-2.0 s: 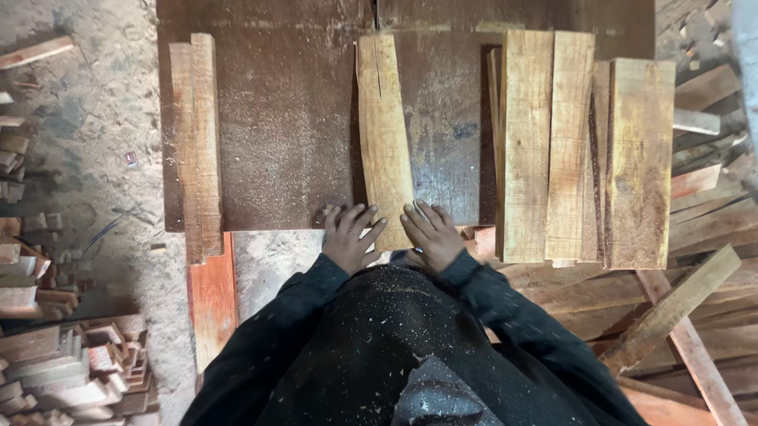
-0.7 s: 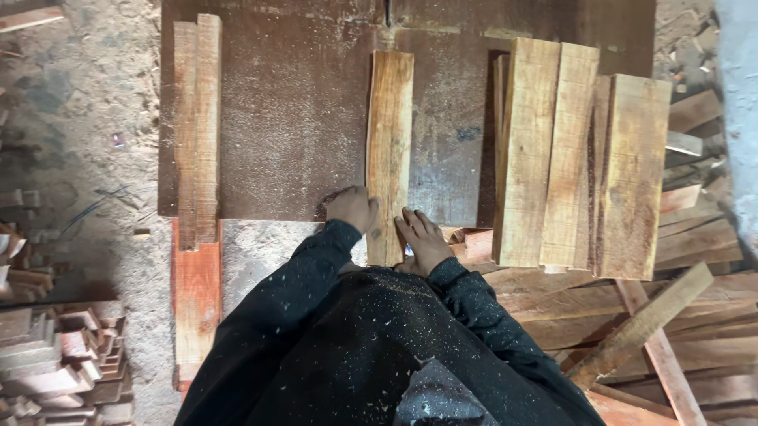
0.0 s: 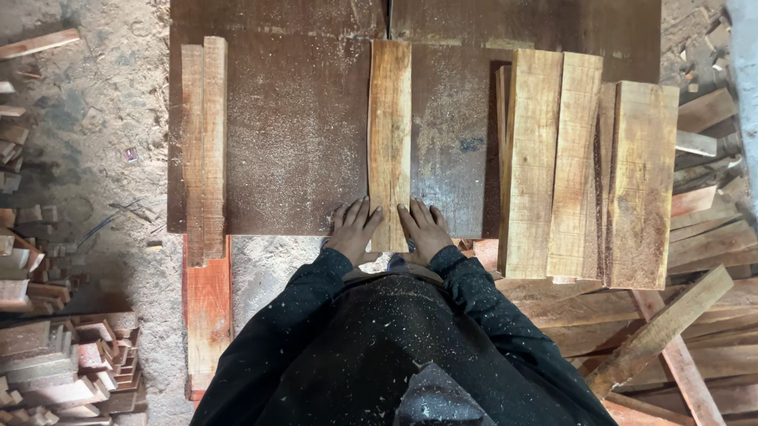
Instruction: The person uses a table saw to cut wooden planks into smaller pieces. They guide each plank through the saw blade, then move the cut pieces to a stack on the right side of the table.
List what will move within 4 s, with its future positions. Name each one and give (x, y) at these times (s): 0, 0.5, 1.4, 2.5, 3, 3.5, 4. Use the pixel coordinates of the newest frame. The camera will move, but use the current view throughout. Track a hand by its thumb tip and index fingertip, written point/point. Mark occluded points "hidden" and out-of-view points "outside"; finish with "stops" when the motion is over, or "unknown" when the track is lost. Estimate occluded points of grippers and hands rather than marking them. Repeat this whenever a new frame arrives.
curved cracked wooden plank: (390, 146) (388, 135) (387, 104) (385, 96) (385, 115) (382, 99) (382, 88)
left hand: (377, 257)/(379, 207) (377, 250)/(377, 199) (377, 218)/(377, 166) (370, 193)/(376, 160) (374, 221)/(374, 184) (375, 197)/(375, 161) (372, 179)/(373, 145)
right hand: (402, 261)/(403, 203) (401, 250)/(405, 192) (404, 215)/(403, 159) (399, 200)/(398, 153) (400, 223)/(398, 177) (396, 202)/(397, 153) (400, 176)/(396, 136)

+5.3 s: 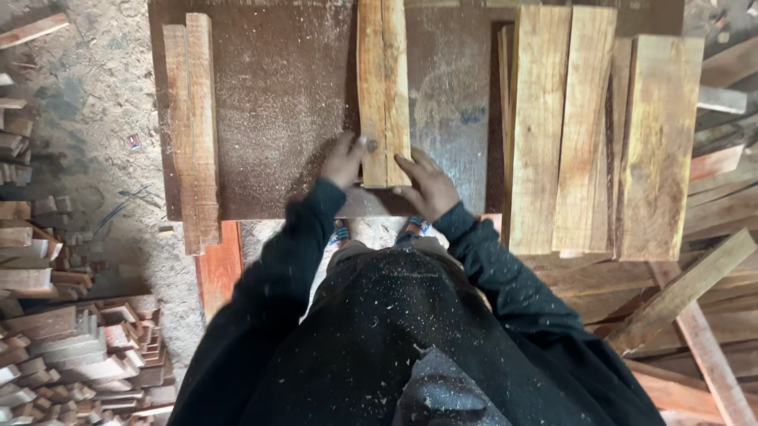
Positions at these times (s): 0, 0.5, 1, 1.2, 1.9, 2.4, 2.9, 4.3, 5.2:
curved cracked wooden plank: (384, 80) (387, 82) (393, 89) (395, 68) (397, 141) (394, 115) (396, 106) (395, 99) (384, 54)
left hand: (368, 142)/(358, 138) (382, 147)/(377, 163) (386, 148)/(402, 145) (384, 105)/(407, 100) (387, 191)/(399, 181) (382, 170)/(394, 160) (385, 157)/(395, 150) (394, 225)/(381, 172) (376, 177)/(374, 139)
right hand: (395, 193)/(401, 158) (408, 175)/(418, 155) (427, 172)/(440, 138) (435, 133)/(428, 95) (431, 217)/(433, 178) (428, 197)/(430, 156) (431, 182)/(430, 143) (411, 185)/(426, 148) (407, 173)/(406, 133)

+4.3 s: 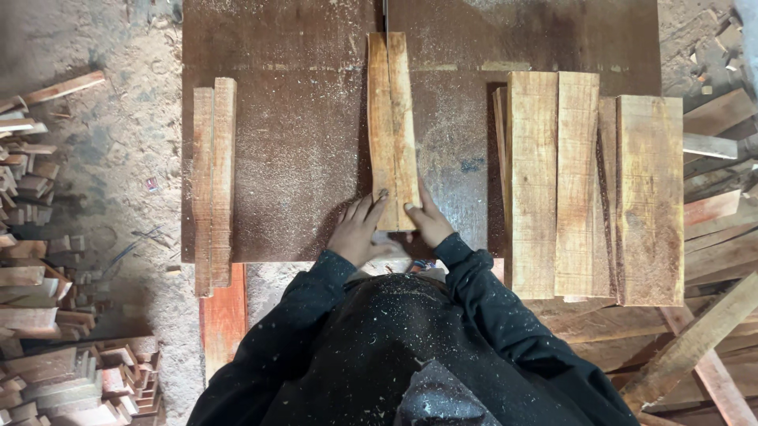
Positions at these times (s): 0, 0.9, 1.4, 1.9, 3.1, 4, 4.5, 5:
curved cracked wooden plank: (392, 133) (381, 89) (379, 66) (380, 58) (371, 23) (317, 48) (273, 136) (250, 164)
narrow wooden strip: hidden hidden hidden hidden hidden (409, 62) (405, 142) (305, 182)
left hand: (392, 245)/(380, 196) (376, 205)/(374, 171) (374, 188)/(371, 154) (366, 168)/(371, 134) (358, 128)/(370, 99) (325, 176)/(309, 152) (313, 216)/(291, 188) (284, 228)/(257, 212)
right hand: (407, 207)/(420, 177) (404, 202)/(403, 166) (404, 184)/(402, 147) (398, 170)/(399, 129) (400, 122)/(396, 91) (424, 186)/(439, 163) (422, 203)/(432, 171) (340, 243)/(340, 206)

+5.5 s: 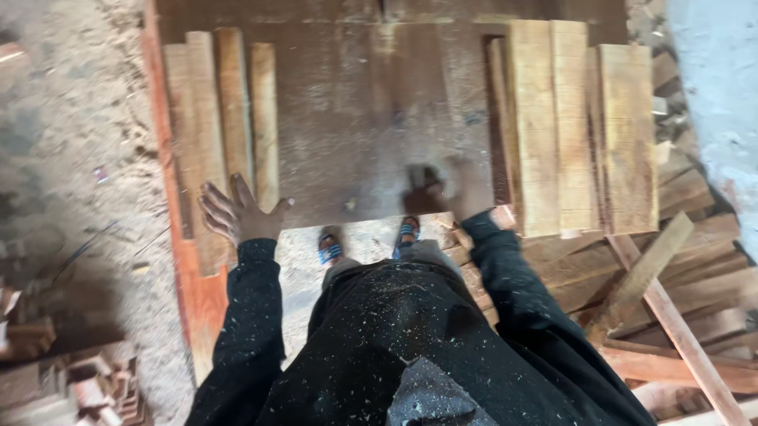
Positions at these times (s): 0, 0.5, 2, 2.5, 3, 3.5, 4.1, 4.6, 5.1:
pale wooden plank: (572, 125) (594, 139) (398, 133) (391, 133) (391, 123) (388, 95) (385, 75) (384, 55) (381, 44)
left hand: (290, 200)/(233, 177) (280, 188)/(229, 175) (387, 245)/(382, 201) (383, 241)/(376, 199) (383, 241)/(376, 197) (378, 206)/(372, 168) (373, 174)/(369, 134) (368, 148)/(365, 109) (362, 140)/(362, 99)
right hand: (434, 190)/(449, 160) (552, 202)/(599, 179) (404, 246)/(406, 192) (408, 241)/(404, 186) (409, 241)/(403, 182) (404, 208)/(398, 157) (402, 173)/(395, 123) (398, 145)/(391, 95) (396, 136)/(388, 87)

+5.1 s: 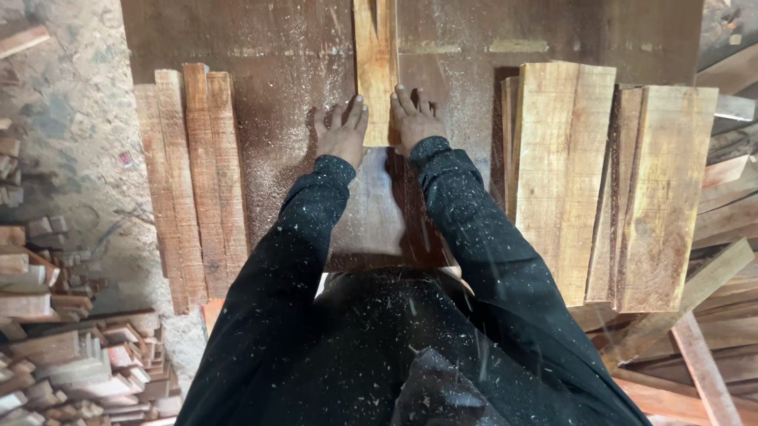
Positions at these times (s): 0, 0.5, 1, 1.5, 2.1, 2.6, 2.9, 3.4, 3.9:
pale wooden plank: (377, 53) (371, 36) (369, 34) (365, 33) outside (316, 29) (321, 109) (198, 178) (198, 159)
narrow pale wooden strip: hidden hidden hidden hidden outside (433, 49) (447, 144) (340, 159) (222, 155)
left hand: (363, 149)/(363, 101) (361, 139)/(363, 94) (366, 127)/(363, 78) (353, 87)/(364, 49) (333, 83)/(324, 50) (324, 171)/(301, 125) (324, 183)/(319, 154) (230, 243)/(203, 220) (244, 221)/(200, 200)
right hand: (402, 146)/(394, 87) (400, 142)/(395, 80) (399, 134)/(395, 70) (396, 107)/(391, 45) (428, 98)/(423, 53) (436, 178)/(463, 127) (440, 189)/(458, 152) (349, 199)/(356, 162) (404, 267)/(408, 234)

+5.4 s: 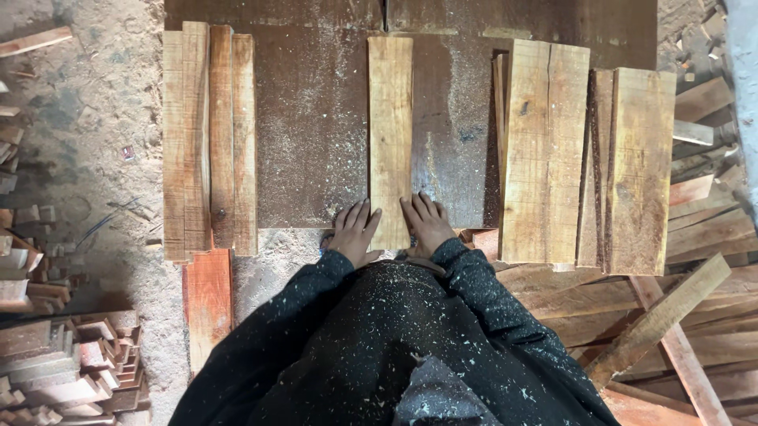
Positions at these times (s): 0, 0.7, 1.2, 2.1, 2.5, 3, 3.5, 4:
pale yellow wooden plank: (391, 143) (390, 103) (392, 64) (387, 26) (378, 19) (371, 2) outside outside
narrow yellow wooden strip: hidden hidden hidden hidden hidden hidden (385, 18) (419, 5)
left hand: (379, 253)/(376, 209) (378, 226)/(373, 179) (377, 190)/(376, 149) (373, 126)/(372, 89) (371, 114)/(371, 76) (364, 82)/(365, 46) (347, 59)/(357, 33) (320, 84)/(312, 46)
right hand: (404, 256)/(407, 198) (406, 227)/(407, 165) (404, 188)/(404, 134) (399, 132)/(401, 85) (397, 88)/(399, 62) (397, 90)/(397, 36) (399, 54)/(394, 18) (423, 80)/(441, 44)

